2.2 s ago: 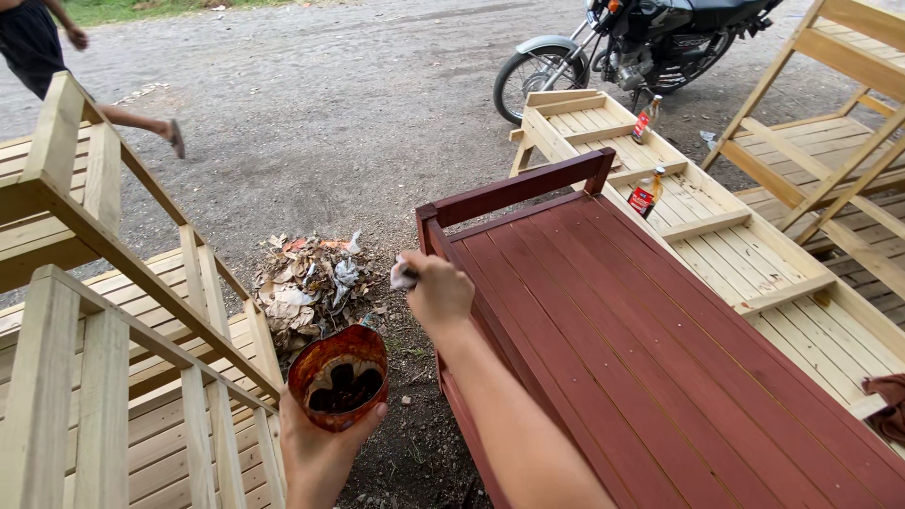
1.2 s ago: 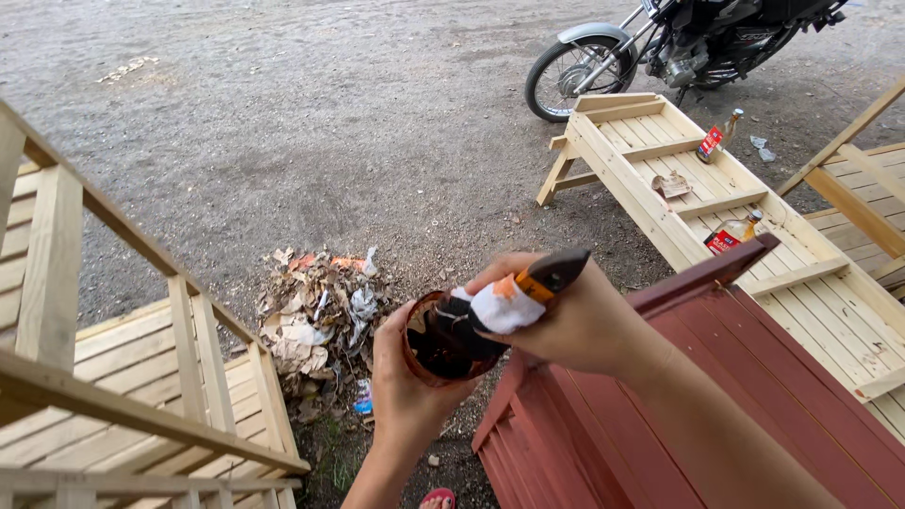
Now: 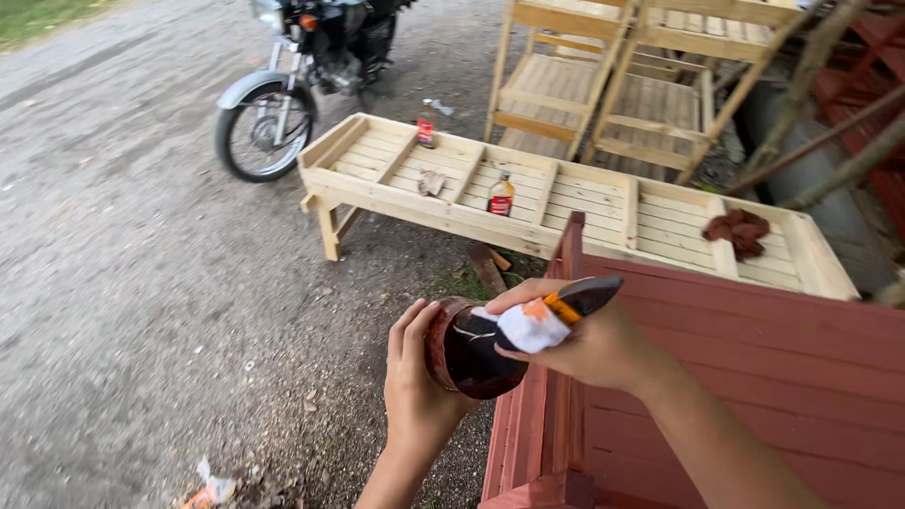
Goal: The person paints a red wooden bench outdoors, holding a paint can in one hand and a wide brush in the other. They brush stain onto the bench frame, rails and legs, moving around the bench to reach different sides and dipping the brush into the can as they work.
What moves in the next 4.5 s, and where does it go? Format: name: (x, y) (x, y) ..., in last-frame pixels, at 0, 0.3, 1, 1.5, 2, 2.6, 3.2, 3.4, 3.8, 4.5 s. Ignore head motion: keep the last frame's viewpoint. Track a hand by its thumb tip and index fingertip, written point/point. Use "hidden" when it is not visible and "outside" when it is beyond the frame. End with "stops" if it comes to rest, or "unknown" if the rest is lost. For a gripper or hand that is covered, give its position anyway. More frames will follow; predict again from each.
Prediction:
cut plastic container of stain: (467, 351) (531, 364) (640, 478) (536, 496) (532, 500) (539, 508) (540, 508) outside outside outside
wide paintbrush with cloth-wrapped handle: (526, 327) (713, 422) outside outside outside outside outside outside outside outside
left hand: (493, 379)/(432, 308) (559, 420)/(516, 318) outside/(624, 429) outside/(543, 473) outside/(538, 482) outside/(543, 490) outside/(551, 500) outside/(554, 499) outside outside
right hand: (508, 353)/(494, 314) (677, 414)/(699, 385) outside outside outside outside outside outside outside outside

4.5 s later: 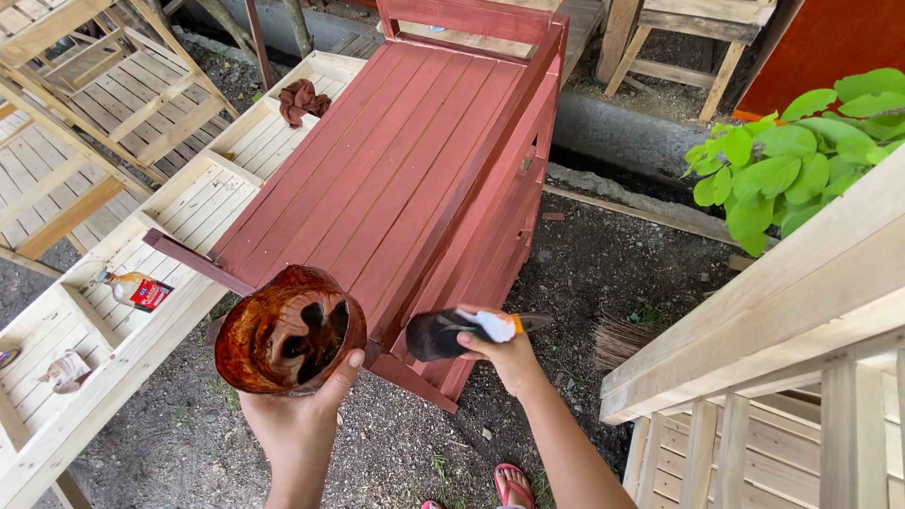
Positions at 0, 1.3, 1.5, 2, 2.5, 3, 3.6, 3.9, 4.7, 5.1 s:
cut plastic container of stain: (290, 332) (280, 325) (277, 327) (281, 325) (286, 318) (298, 297) (296, 289) (294, 285) (257, 310) (244, 328)
wide paintbrush with cloth-wrapped handle: (474, 331) (497, 288) (467, 345) (501, 266) (512, 245) (482, 321) (489, 282) (491, 280) (453, 362) (431, 320)
left hand: (357, 354)/(298, 322) (340, 345)/(274, 317) (335, 348)/(273, 319) (338, 349)/(267, 321) (344, 337)/(279, 310) (353, 315)/(298, 288) (351, 306)/(295, 282) (348, 303)/(292, 278) (313, 334)/(254, 304) (300, 355)/(236, 319)
right hand: (458, 343)/(458, 313) (484, 278)/(498, 280) (453, 328)/(470, 324) (492, 251)/(511, 256) (505, 221)/(518, 232) (476, 303)/(483, 304) (492, 265)/(490, 266) (494, 263)/(487, 263) (451, 347)/(456, 348) (413, 320)/(428, 297)

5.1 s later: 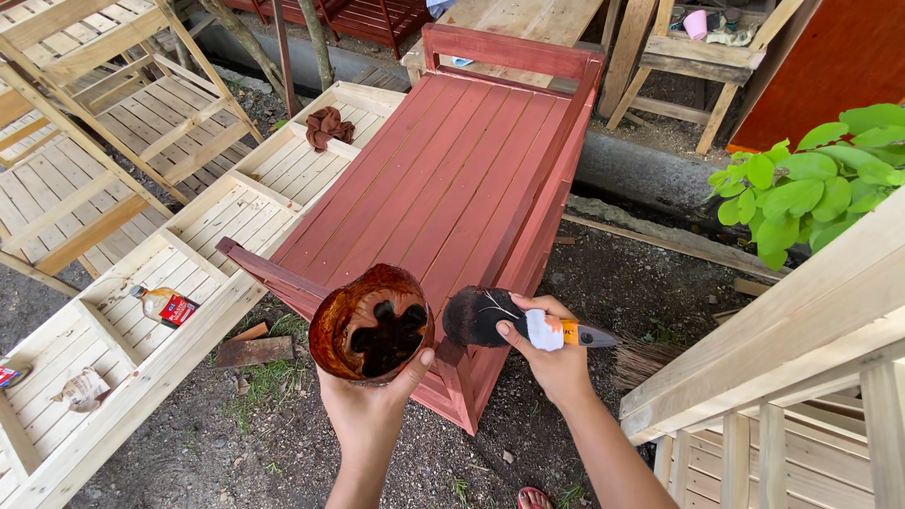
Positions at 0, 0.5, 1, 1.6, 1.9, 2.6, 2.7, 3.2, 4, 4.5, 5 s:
cut plastic container of stain: (372, 325) (399, 292) (485, 166) (522, 133) (517, 143) (489, 199) (486, 202) (522, 148) (558, 92) (556, 79) (537, 99)
wide paintbrush with cloth-wrapped handle: (523, 324) (531, 279) (583, 145) (643, 56) (618, 122) (549, 318) (553, 316) (604, 156) (640, 71) (624, 91) (599, 61)
left hand: (426, 350)/(360, 317) (450, 319)/(383, 287) (532, 178)/(467, 161) (566, 142)/(504, 132) (561, 154)/(497, 143) (535, 219)/(473, 193) (532, 221)/(471, 196) (564, 163)/(504, 143) (598, 102)/(540, 93) (597, 91)/(540, 81) (580, 108)/(520, 97)
right hand: (505, 324)/(519, 302) (513, 281)/(525, 262) (566, 147)/(578, 133) (631, 50)/(652, 29) (600, 115)/(615, 97) (528, 325)/(525, 295) (532, 325)/(525, 300) (587, 161)/(590, 139) (624, 64)/(633, 51) (609, 101)/(606, 86) (592, 69)/(587, 49)

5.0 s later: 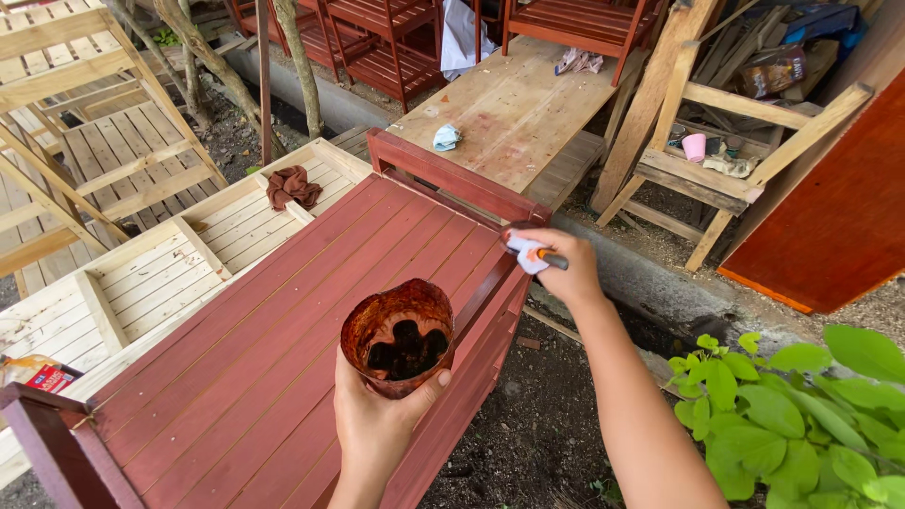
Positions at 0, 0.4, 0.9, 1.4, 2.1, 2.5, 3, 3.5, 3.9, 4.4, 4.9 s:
cut plastic container of stain: (397, 338) (259, 461) outside outside outside outside outside outside outside outside outside
wide paintbrush with cloth-wrapped handle: (529, 252) (444, 374) outside outside outside outside outside outside outside outside outside
left hand: (448, 368)/(381, 324) (324, 498)/(243, 440) outside outside outside outside outside outside outside outside outside
right hand: (520, 259)/(515, 235) (437, 390)/(429, 355) outside outside outside outside outside outside outside outside outside

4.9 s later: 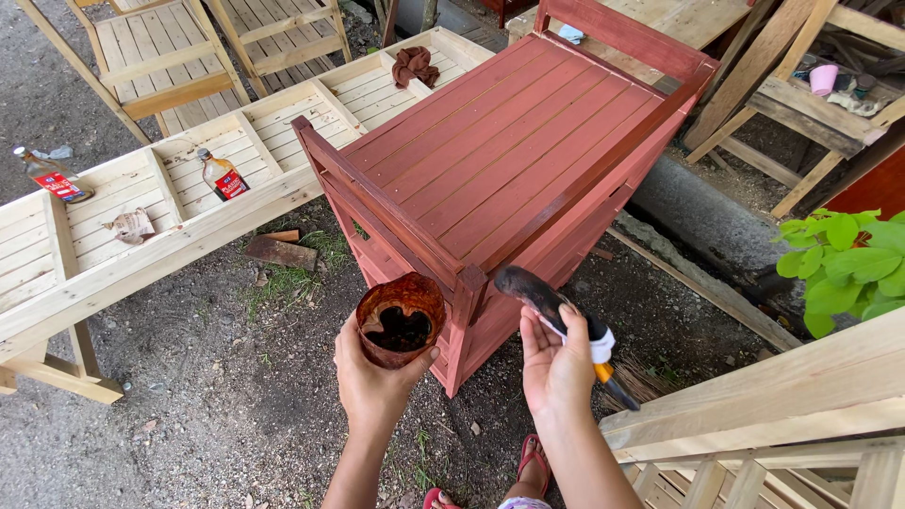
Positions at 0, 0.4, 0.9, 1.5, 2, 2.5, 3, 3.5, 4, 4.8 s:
cut plastic container of stain: (400, 321) (400, 323) (396, 320) (395, 322) (398, 327) (393, 318) (402, 314) (411, 293) (419, 284) (454, 234)
wide paintbrush with cloth-wrapped handle: (568, 324) (525, 350) (556, 340) (555, 321) (514, 353) (547, 321) (588, 306) (540, 291) (557, 270) (631, 191)
left hand: (436, 351)/(364, 311) (434, 354)/(362, 313) (432, 349)/(360, 309) (429, 353)/(358, 312) (433, 356)/(361, 315) (429, 347)/(357, 306) (449, 337)/(383, 309) (460, 306)/(393, 290) (469, 290)/(422, 279) (510, 246)/(459, 227)
right hand: (568, 310)/(555, 306) (518, 332)/(515, 335) (549, 322)/(538, 325) (551, 304)/(536, 305) (505, 334)/(513, 331) (531, 305)/(542, 288) (573, 292)/(575, 290) (532, 285)/(529, 288) (544, 263)/(556, 247) (616, 182)/(636, 168)

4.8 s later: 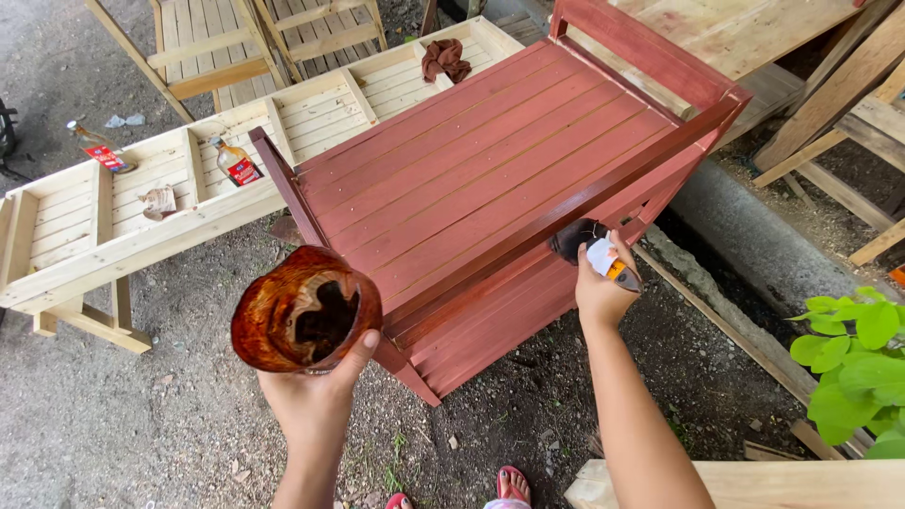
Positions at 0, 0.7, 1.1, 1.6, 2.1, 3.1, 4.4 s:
cut plastic container of stain: (305, 312) (385, 254) (412, 223) (500, 193) (534, 145) (581, 120) (608, 114)
wide paintbrush with cloth-wrapped handle: (597, 253) (606, 251) (461, 354) (652, 209) (589, 264) (647, 233) (745, 178)
left hand: (374, 331)/(322, 301) (445, 280)/(382, 247) (457, 257)/(395, 216) (537, 226)/(483, 187) (576, 173)/(520, 134) (621, 151)/(566, 113) (650, 142)/(591, 108)
right hand: (579, 239)/(607, 226) (593, 241)/(621, 227) (437, 355)/(457, 327) (640, 201)/(670, 175) (573, 255)/(597, 233) (634, 230)/(644, 211) (744, 158)/(777, 158)

